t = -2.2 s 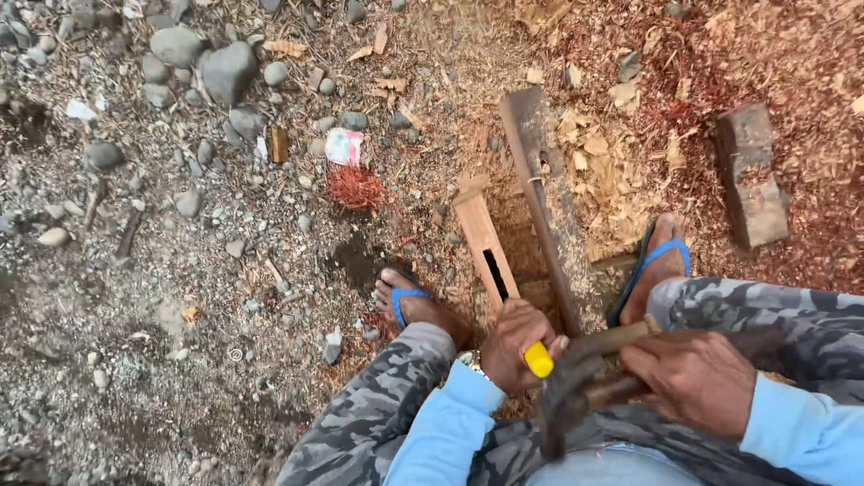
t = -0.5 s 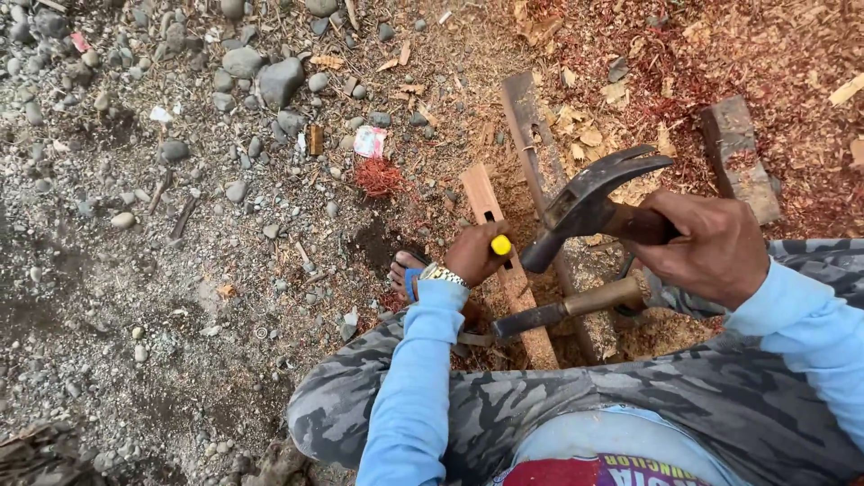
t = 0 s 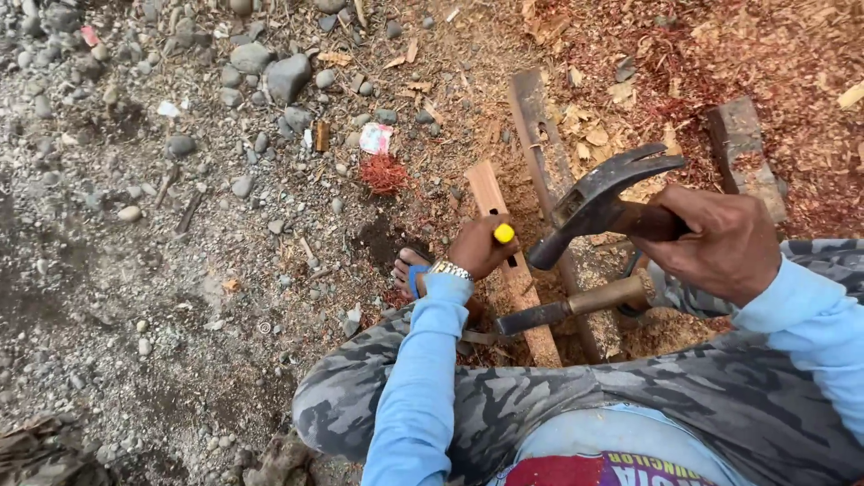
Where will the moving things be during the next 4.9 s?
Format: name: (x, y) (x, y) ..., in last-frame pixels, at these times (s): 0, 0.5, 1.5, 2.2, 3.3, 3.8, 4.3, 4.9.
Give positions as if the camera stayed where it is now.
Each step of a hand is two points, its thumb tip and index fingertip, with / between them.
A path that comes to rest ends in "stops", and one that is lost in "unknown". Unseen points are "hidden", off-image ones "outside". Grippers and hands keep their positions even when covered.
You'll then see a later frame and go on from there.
claw hammer with dark wooden handle: (637, 220) (640, 214) (634, 188) (631, 180) (653, 200) (656, 205) (631, 238) (605, 312)
yellow-handled screwdriver: (504, 235) (490, 223) (476, 192) (476, 192) (488, 220) (451, 214) (474, 229) (475, 224)
left hand: (518, 250)/(513, 238) (509, 240)/(499, 218) (450, 210)/(477, 207) (449, 213)/(475, 211) (517, 256)/(513, 234) (505, 238)/(505, 229) (524, 256)/(525, 249) (548, 296)/(525, 266)
right hand: (637, 234)/(660, 226) (633, 229)/(659, 220) (613, 208)/(629, 186) (612, 203)/(624, 181) (622, 216)/(637, 201) (612, 224)/(620, 206) (612, 255)/(607, 232) (585, 323)/(610, 298)

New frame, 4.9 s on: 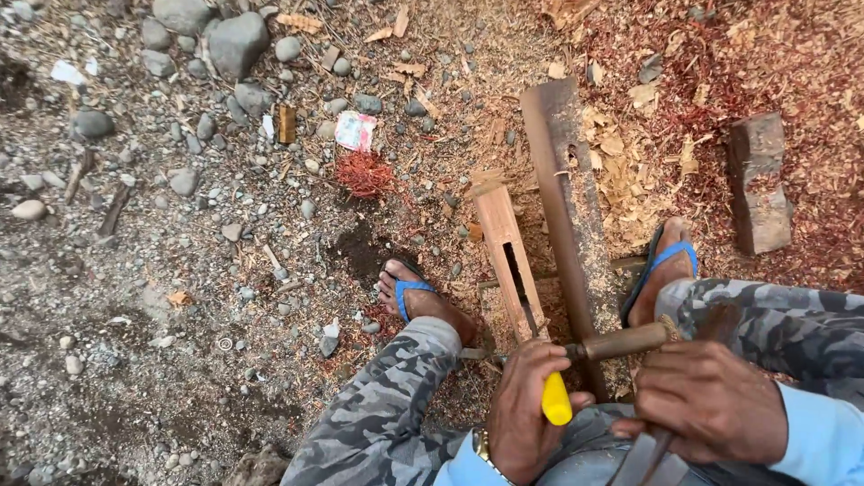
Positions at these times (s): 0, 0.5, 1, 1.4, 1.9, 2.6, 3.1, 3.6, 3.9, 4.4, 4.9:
claw hammer with dark wooden handle: (661, 429) (663, 422) (625, 414) (648, 433) (618, 413) (635, 409) (643, 441) (605, 399) (646, 446) (650, 441) (685, 429)
yellow-handled screwdriver: (552, 389) (523, 344) (528, 341) (530, 342) (530, 349) (536, 348) (541, 360) (518, 295) (536, 354) (555, 366) (563, 353)
left hand: (590, 395)/(565, 359) (564, 365)/(541, 341) (555, 361)/(548, 340) (567, 361)/(544, 335) (553, 363)/(546, 337) (558, 364)/(550, 337) (556, 370)/(548, 341) (538, 311)/(523, 292) (534, 371)/(541, 334) (575, 373)/(562, 347) (616, 378)/(585, 372)
right hand: (634, 435)/(668, 412) (657, 435)/(656, 410) (655, 435)/(645, 405) (665, 438)/(649, 407) (663, 435)/(652, 409) (638, 414)/(630, 391) (649, 430)/(643, 404) (640, 418)/(623, 380) (663, 459)/(640, 429) (668, 444)/(651, 413) (646, 441)/(677, 433)

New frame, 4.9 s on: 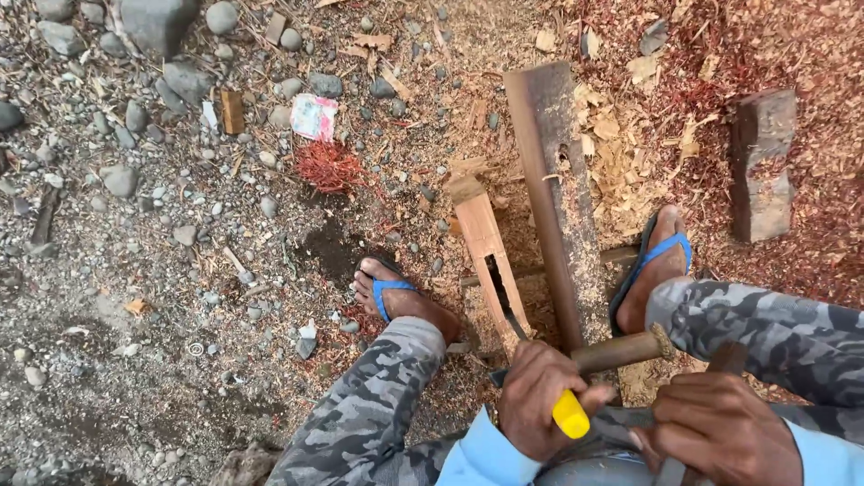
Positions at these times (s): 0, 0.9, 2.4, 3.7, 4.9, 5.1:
claw hammer with dark wooden handle: (682, 446) (624, 403) (653, 429) (614, 410) (607, 355) (598, 341)
yellow-handled screwdriver: (564, 408) (544, 374) (540, 363) (529, 355) (506, 319) (510, 325)
left hand: (614, 394)/(581, 388) (578, 359)/(555, 362) (568, 329)/(547, 352) (554, 337)/(539, 346) (550, 321)/(557, 306) (542, 312)/(546, 302)
right hand: (640, 454)/(673, 448) (658, 430)/(644, 389) (648, 442)/(647, 412) (636, 419)/(618, 385) (636, 381)/(631, 345) (629, 369)/(622, 329)

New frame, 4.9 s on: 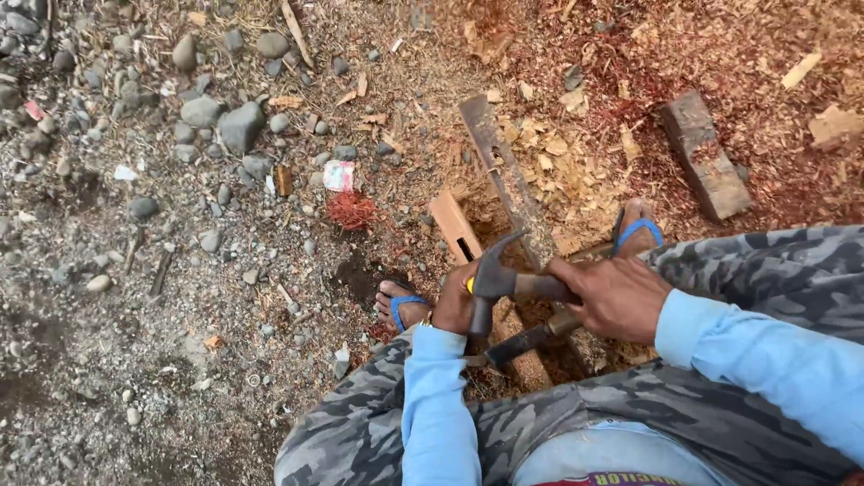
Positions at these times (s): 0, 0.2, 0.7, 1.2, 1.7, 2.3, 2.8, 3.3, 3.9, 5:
claw hammer with dark wooden handle: (543, 288) (540, 285) (555, 257) (547, 270) (613, 210) (605, 223) (583, 234) (572, 234) (564, 220) (562, 215)
yellow-handled screwdriver: (471, 285) (470, 283) (465, 280) (483, 280) (352, 306) (384, 290) (393, 325) (383, 327) (367, 306) (467, 289)
left hand: (507, 283)/(509, 269) (506, 285)/(508, 276) (500, 270)/(485, 278) (513, 282)/(513, 270) (377, 290)/(349, 281) (425, 289)/(404, 266) (439, 325)/(411, 292) (424, 327)/(394, 295) (399, 304)/(372, 277) (487, 299)/(489, 278)
right hand: (572, 305)/(558, 276) (571, 304)/(556, 271) (571, 278)/(561, 247) (575, 285)/(564, 259) (592, 249)/(613, 217) (591, 254)/(599, 192) (574, 265)/(587, 206) (574, 264)/(572, 208) (572, 254)/(573, 204) (567, 248)/(572, 207)

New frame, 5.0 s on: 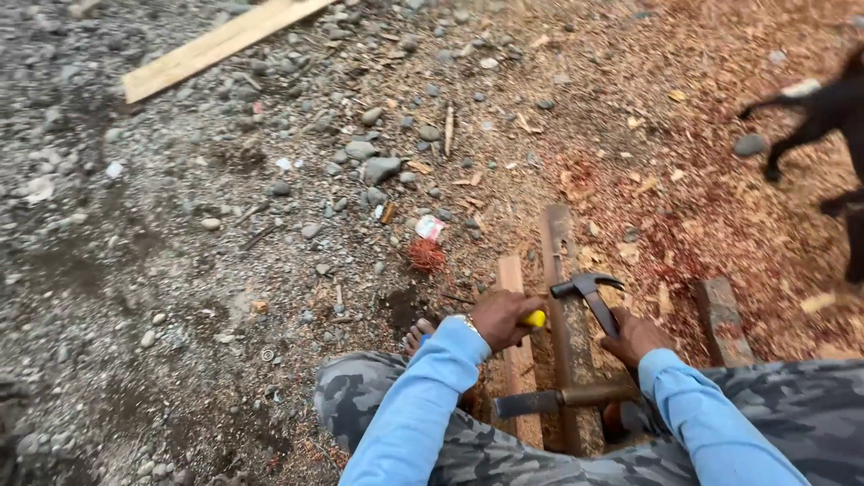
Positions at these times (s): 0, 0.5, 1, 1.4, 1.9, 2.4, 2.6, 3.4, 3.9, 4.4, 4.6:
claw hammer with dark wooden handle: (603, 316) (608, 314) (605, 306) (605, 306) (605, 303) (601, 304) (604, 307) (606, 300) (642, 270) (606, 204) (578, 197)
yellow-handled screwdriver: (524, 317) (516, 294) (539, 269) (514, 259) (504, 274) (475, 254) (467, 239) (466, 238) (459, 277) (445, 293) (442, 302)
left hand: (538, 331)/(546, 315) (517, 309)/(530, 276) (547, 286)/(560, 259) (530, 270)/(540, 241) (514, 287)/(523, 260) (479, 268)/(488, 234) (468, 249)/(473, 221) (467, 241)/(479, 217) (457, 277)/(465, 266) (452, 296)/(460, 288) (446, 302)/(458, 293)
right hand: (601, 342)/(612, 315) (612, 338)/(617, 310) (602, 330)/(614, 306) (599, 327)/(613, 300) (601, 328)/(615, 297) (596, 328)/(609, 297) (599, 328)/(611, 295) (604, 319)/(612, 306) (620, 280)/(641, 276) (585, 215)/(599, 211) (559, 206)/(570, 201)

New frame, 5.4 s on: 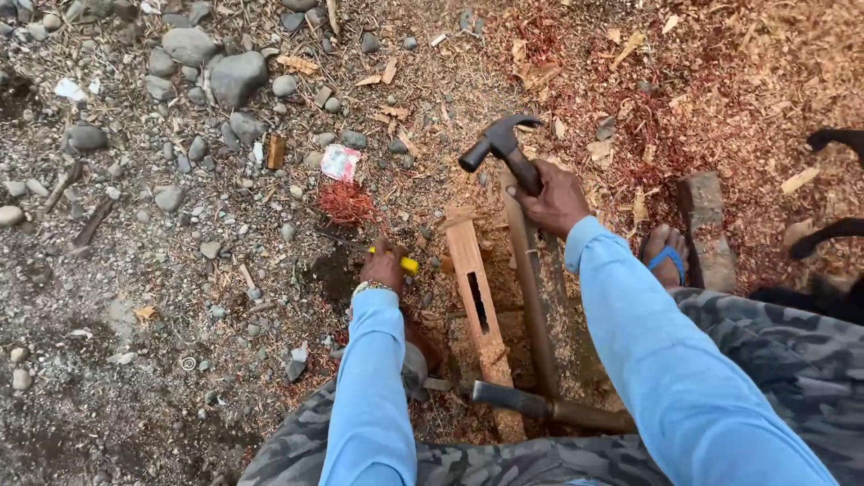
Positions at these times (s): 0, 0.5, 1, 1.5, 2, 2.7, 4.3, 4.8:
claw hammer with dark wooden handle: (525, 173) (531, 187) (571, 201) (680, 269) (848, 323) outside hidden hidden
yellow-handled screwdriver: (391, 258) (386, 265) (382, 285) (382, 285) (382, 285) (382, 285) (382, 285) (388, 273)
large chisel with wooden handle: (553, 409) (553, 409) (553, 409) (574, 411) (568, 406) (527, 292) (548, 387) (548, 387)
left hand: (394, 274)/(405, 254) (398, 278)/(408, 266) (518, 324)/(515, 315) (577, 415)/(580, 389) (578, 434)/(580, 397) (567, 322)/(555, 272) (424, 274)/(413, 258) (407, 281)/(399, 267)
right hand: (511, 191)/(527, 180) (518, 207)/(529, 193) (549, 228)/(564, 191) (638, 288)/(645, 234) (769, 350)/(751, 281) outside unknown

